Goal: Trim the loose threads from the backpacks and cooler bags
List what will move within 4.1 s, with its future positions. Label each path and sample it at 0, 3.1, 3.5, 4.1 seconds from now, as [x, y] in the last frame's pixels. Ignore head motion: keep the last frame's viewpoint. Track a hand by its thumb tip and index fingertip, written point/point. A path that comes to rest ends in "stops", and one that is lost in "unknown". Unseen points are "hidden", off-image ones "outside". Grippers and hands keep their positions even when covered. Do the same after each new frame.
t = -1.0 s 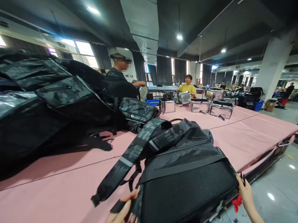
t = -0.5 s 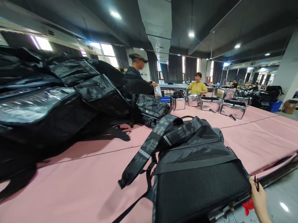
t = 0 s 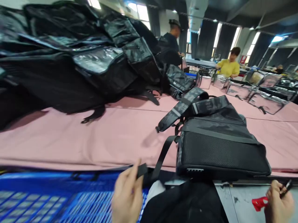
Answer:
black camouflage backpack: [217, 139] [203, 138] [208, 137] [203, 137]
thread snips with red ribbon: [284, 189] [224, 161] [205, 176] hidden
right hand: [271, 181]/[273, 187] [226, 152]/[218, 141] [206, 172]/[200, 166] [198, 185]/[194, 179]

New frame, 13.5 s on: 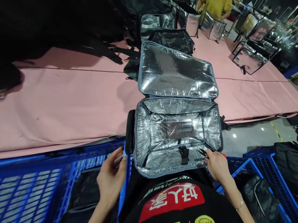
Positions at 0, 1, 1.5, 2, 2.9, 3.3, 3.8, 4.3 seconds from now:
thread snips with red ribbon: [204, 154] [190, 147] [189, 146] [194, 144] [185, 146] [184, 145] [188, 145] [185, 146]
left hand: [123, 159]/[120, 153] [175, 148]/[175, 144] [182, 157]/[185, 151] [180, 147]/[177, 154] [176, 145]/[175, 149] [179, 146]/[177, 150] stops
right hand: [209, 158]/[206, 156] [188, 146]/[187, 148] [185, 153]/[185, 152] [191, 144]/[190, 140] [187, 147]/[185, 144] [186, 147]/[185, 143] [188, 146]/[186, 143] [186, 147]/[184, 144]

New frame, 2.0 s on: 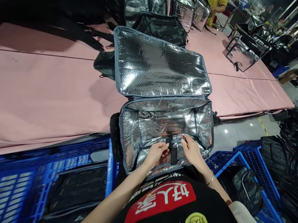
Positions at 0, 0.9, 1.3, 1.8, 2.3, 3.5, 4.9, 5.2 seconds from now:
foil-lined cooler backpack: [164, 111] [163, 111] [163, 111] [164, 112] [163, 111] [157, 108] [159, 115] [161, 113]
thread snips with red ribbon: [185, 141] [176, 142] [175, 142] [179, 141] [176, 143] [209, 146] [195, 123] [173, 107]
left hand: [171, 143]/[167, 151] [166, 142]/[165, 146] [169, 143]/[167, 147] [168, 142]/[166, 146] [170, 143]/[167, 147] [176, 148]/[172, 149] [161, 108]/[167, 112] [158, 100]/[165, 105]
right hand: [182, 141]/[181, 137] [178, 144]/[176, 141] [177, 144]/[176, 140] [179, 142]/[177, 139] [177, 144]/[175, 140] [206, 143]/[206, 144] [194, 124]/[193, 120] [172, 108]/[172, 108]

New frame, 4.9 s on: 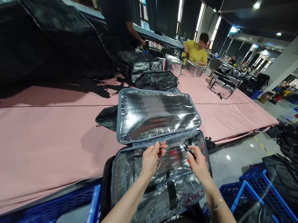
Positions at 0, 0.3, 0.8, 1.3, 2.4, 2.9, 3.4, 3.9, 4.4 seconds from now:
foil-lined cooler backpack: [158, 149] [160, 147] [160, 146] [160, 146] [160, 142] stops
thread snips with red ribbon: [190, 152] [170, 139] [169, 137] [165, 136] [179, 133] [177, 133] [183, 133] stops
left hand: [160, 142]/[165, 145] [158, 136]/[164, 139] [156, 132]/[158, 131] [157, 132]/[159, 133] [168, 127]/[170, 129] [169, 127]/[170, 129] [170, 130]/[173, 130] [170, 131]/[172, 134] [176, 129]/[174, 132]
right hand: [189, 153]/[188, 149] [169, 141]/[169, 140] [168, 138]/[168, 138] [164, 138]/[165, 138] [179, 134]/[180, 134] [176, 134]/[177, 134] [182, 135]/[184, 133] stops

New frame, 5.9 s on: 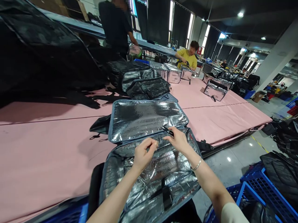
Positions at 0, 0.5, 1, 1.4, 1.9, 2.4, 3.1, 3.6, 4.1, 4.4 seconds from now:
thread snips with red ribbon: [169, 131] [165, 130] [172, 132] [168, 133] [167, 133] [171, 131] [171, 129] [170, 130] [175, 131] [173, 132]
left hand: [157, 142]/[156, 149] [159, 138]/[161, 140] [163, 140]/[161, 144] [163, 140]/[162, 144] [163, 140]/[162, 144] [164, 140]/[163, 144] [168, 143]/[165, 148] [164, 138]/[166, 139] [168, 139]/[167, 142] [167, 138]/[167, 140]
right hand: [166, 136]/[168, 130] [162, 132]/[166, 135] [167, 136]/[172, 138] [164, 137]/[171, 139] [165, 136]/[170, 139] [166, 136]/[173, 138] [168, 130]/[171, 134] [167, 133]/[169, 134] [170, 132]/[176, 135] [170, 135]/[176, 138]

